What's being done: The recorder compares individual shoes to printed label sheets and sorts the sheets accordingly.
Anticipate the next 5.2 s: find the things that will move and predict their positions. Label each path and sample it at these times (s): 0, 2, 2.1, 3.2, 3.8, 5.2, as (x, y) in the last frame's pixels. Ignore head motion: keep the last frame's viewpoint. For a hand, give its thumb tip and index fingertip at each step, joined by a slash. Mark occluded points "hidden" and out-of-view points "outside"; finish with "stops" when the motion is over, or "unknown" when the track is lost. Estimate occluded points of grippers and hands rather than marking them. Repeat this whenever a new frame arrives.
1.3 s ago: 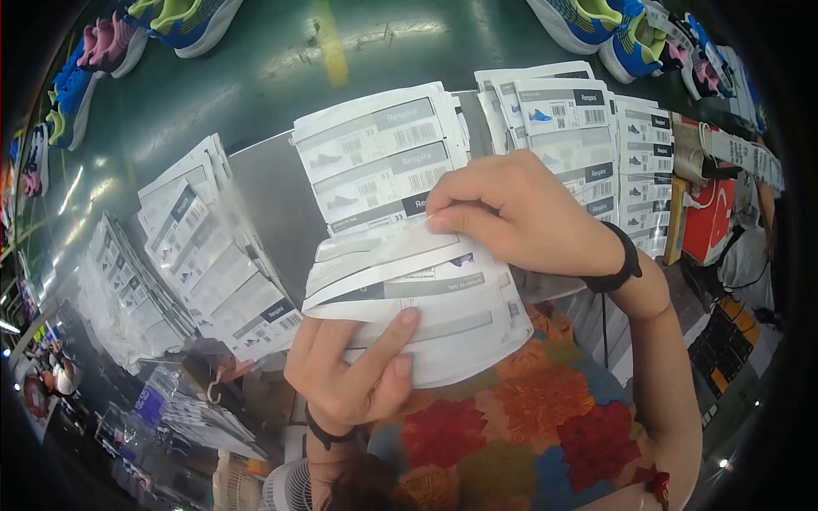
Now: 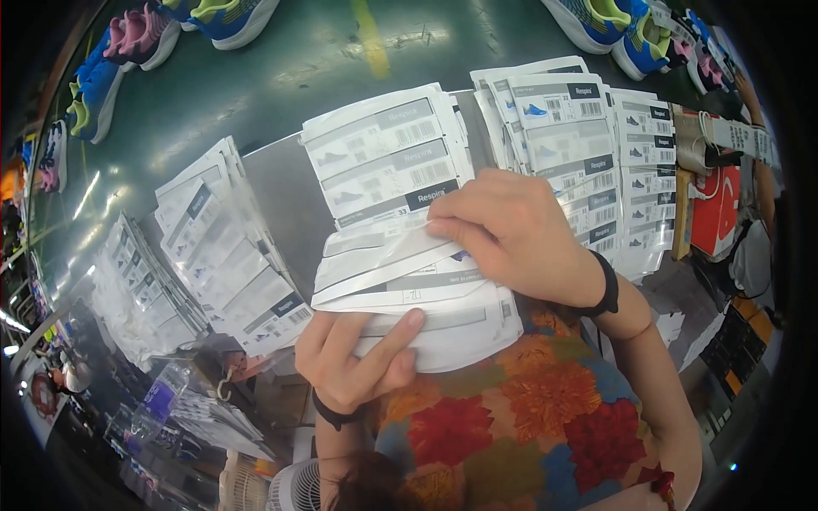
blue sneaker with lime lining (left shoe): (183, 10) (183, 10) (183, 10) (382, 209) (413, 258) (454, 114)
blue sneaker with lime lining (right shoe): (236, 19) (236, 19) (236, 19) (483, 200) (533, 243) (635, 144)
bunch of printed label sheets: (415, 294) (427, 236) stops
left hand: (407, 341)/(418, 310) (264, 26)/outside (265, 20)/outside (415, 344)/(398, 324) (382, 163)/(373, 140) (358, 125)/(351, 71)
right hand: (445, 227)/(444, 219) (527, 265)/(548, 227) (527, 266)/(548, 227) (474, 324)/(473, 258) (489, 122)/(488, 115) (587, 191)/(566, 123)

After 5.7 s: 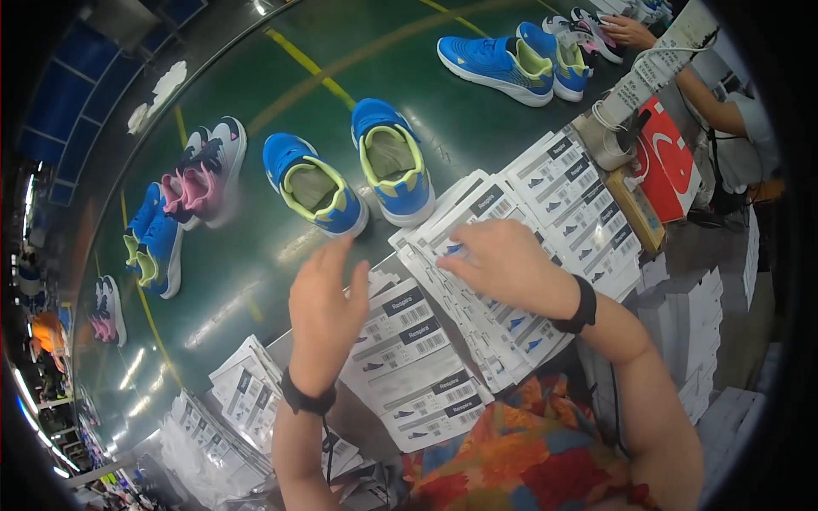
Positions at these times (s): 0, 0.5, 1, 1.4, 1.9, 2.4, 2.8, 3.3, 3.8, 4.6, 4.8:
blue sneaker with lime lining (left shoe): (313, 185) (313, 185) (313, 185) (313, 185) (301, 102) (360, 120) stops
navy and pink sneaker (left shoe): (183, 179) (183, 179) (183, 179) (183, 179) (183, 179) (202, 210) (344, 354) (350, 403) (361, 390) (327, 359) (329, 341)
navy and pink sneaker (right shoe): (215, 172) (215, 172) (215, 172) (215, 172) (215, 172) (244, 186) (405, 331) (416, 377) (420, 367) (482, 287) (441, 284)
barcode shoe label: (476, 239) (485, 238) (504, 269) (485, 146) (437, 94) stops
left hand: (361, 264)/(342, 231) (462, 319)/(465, 286) (477, 336)/(475, 292) (416, 278)/(379, 233) (377, 148)/(341, 103) (248, 215)/(239, 208) (445, 446)/(427, 422) (353, 359)/(338, 347) (352, 352)/(344, 353) (273, 365)/(253, 330) (304, 319)/(278, 288)
right hand: (451, 258)/(461, 243) (464, 250)/(472, 251) (507, 310)/(516, 291) (471, 165)/(477, 155) (495, 114)/(526, 56) (517, 298)/(527, 223) (441, 419)/(428, 352) (405, 330)/(403, 314) (396, 326)/(401, 325) (507, 334)/(495, 260) (487, 292)/(462, 254)

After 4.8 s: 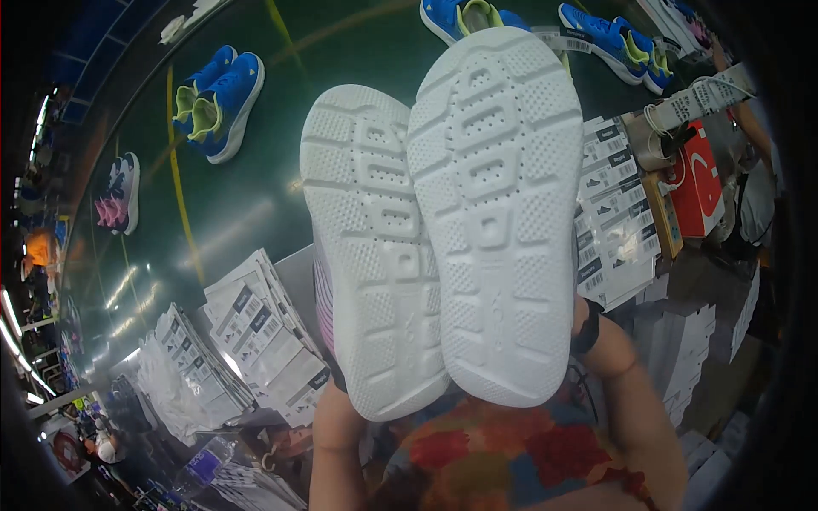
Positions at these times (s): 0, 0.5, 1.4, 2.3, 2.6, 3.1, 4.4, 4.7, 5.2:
navy and pink sneaker (left shoe): (371, 249) (343, 137) (445, 92) stops
navy and pink sneaker (right shoe): (498, 217) (421, 101) (478, 76) stops
printed label sheet: (262, 339) (262, 339) (271, 349) (330, 367) (344, 350) (345, 342) (273, 327) (283, 339) (283, 339)
barcode shoe label: hidden hidden (266, 321) (361, 297) (378, 292) (371, 288) (521, 54) (498, 57) (521, 48)
left hand: (350, 220)/(326, 186) (347, 178)/(321, 146) (256, 359)/(239, 355) (341, 384)/(327, 359) (353, 382)/(339, 359) (357, 371)/(348, 353) (238, 328)/(228, 317) (236, 293)/(206, 252) (301, 105)/(281, 56)
right hand: (545, 233)/(523, 195) (429, 161)/(425, 119) (383, 353)/(371, 326) (405, 298)/(403, 218) (425, 262)/(424, 206) (423, 299)/(430, 221) (513, 46)/(536, 50) (495, 70)/(540, 50) (512, 268)/(508, 221)

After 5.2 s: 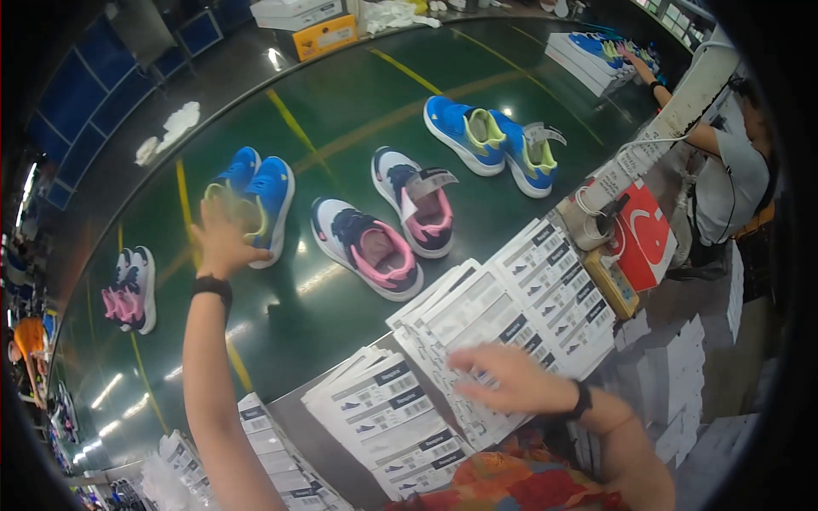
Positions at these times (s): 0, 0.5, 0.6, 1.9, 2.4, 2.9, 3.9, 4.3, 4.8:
blue sneaker with lime lining (left shoe): (231, 183) (252, 311) (266, 352) (362, 421) (362, 421) (362, 421) (394, 475) (388, 478) (374, 427)
blue sneaker with lime lining (right shoe): (266, 208) (292, 325) (328, 383) (402, 359) (416, 405) (426, 412) (452, 461) (450, 458) (429, 402)
left hand: (264, 261)/(240, 211) (276, 367)/(272, 350) (351, 453)/(320, 416) unknown
right hand: (462, 392)/(452, 355) (441, 451)/(431, 388) (439, 468)/(427, 387) (409, 423)/(398, 393) (424, 436)/(410, 405) (445, 443)/(450, 390) (440, 437)/(432, 431) (402, 421)/(407, 419) (462, 423)/(441, 386)

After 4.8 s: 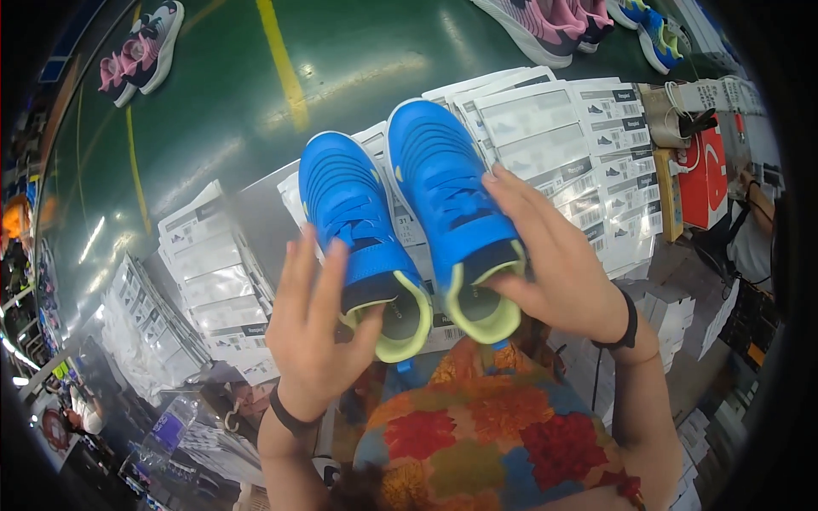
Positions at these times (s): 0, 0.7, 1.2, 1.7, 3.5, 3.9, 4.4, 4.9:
blue sneaker with lime lining (left shoe): (362, 243) (355, 288) (375, 275) (361, 232) (366, 6) (366, 6) (366, 6) outside
blue sneaker with lime lining (right shoe): (456, 217) (487, 257) (473, 259) (573, 241) outside outside outside outside
barcode shoe label: hidden hidden hidden hidden (700, 273) (568, 372) outside hidden
left hand: (368, 295)/(347, 243) (326, 345)/(304, 245) (364, 309)/(374, 219) (276, 315)/(199, 235) (531, 280)/(560, 216) (398, 210)/(458, 210) unknown
right hand: (490, 268)/(485, 193) (544, 288)/(536, 189) (506, 277)/(500, 204) (593, 272)/(602, 197) (661, 284)/(667, 279) (535, 217)/(549, 189) outside (433, 66)/(440, 17)

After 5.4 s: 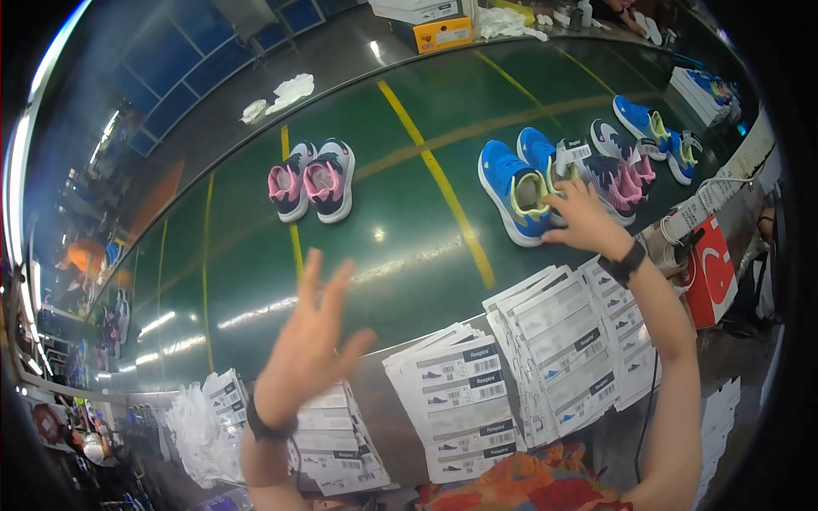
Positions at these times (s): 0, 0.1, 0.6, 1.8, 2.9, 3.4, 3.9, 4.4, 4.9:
blue sneaker with lime lining (left shoe): (514, 192) (558, 188) stops
blue sneaker with lime lining (right shoe): (547, 166) (584, 182) stops
navy and pink sneaker (left shoe): (290, 183) (290, 183) (279, 189) (428, 431) (441, 420) (405, 375) (354, 276) (364, 277) (364, 277)
navy and pink sneaker (right shoe): (330, 180) (330, 180) (321, 185) (483, 423) (487, 410) (517, 356) (427, 232) (436, 232) (436, 232)
printed label sheet: (330, 434) (330, 434) (330, 434) (330, 434) (330, 434) (330, 434) (330, 434) (298, 433) (364, 490)
left hand: (363, 341)/(346, 269) (316, 275)/(292, 217) (322, 218)/(307, 211) (427, 403)/(421, 392) (434, 447)/(430, 400) (395, 363)/(371, 336) (372, 324)/(353, 298) (280, 419)/(264, 419) (364, 482)/(346, 456)
right hand: (547, 238)/(546, 204) (549, 257)/(545, 222) (586, 344)/(586, 329) (483, 385)/(480, 373) (527, 429)/(496, 397) (595, 366)/(586, 331) (432, 272)/(447, 234) (450, 352)/(444, 324) (424, 417)/(421, 405)

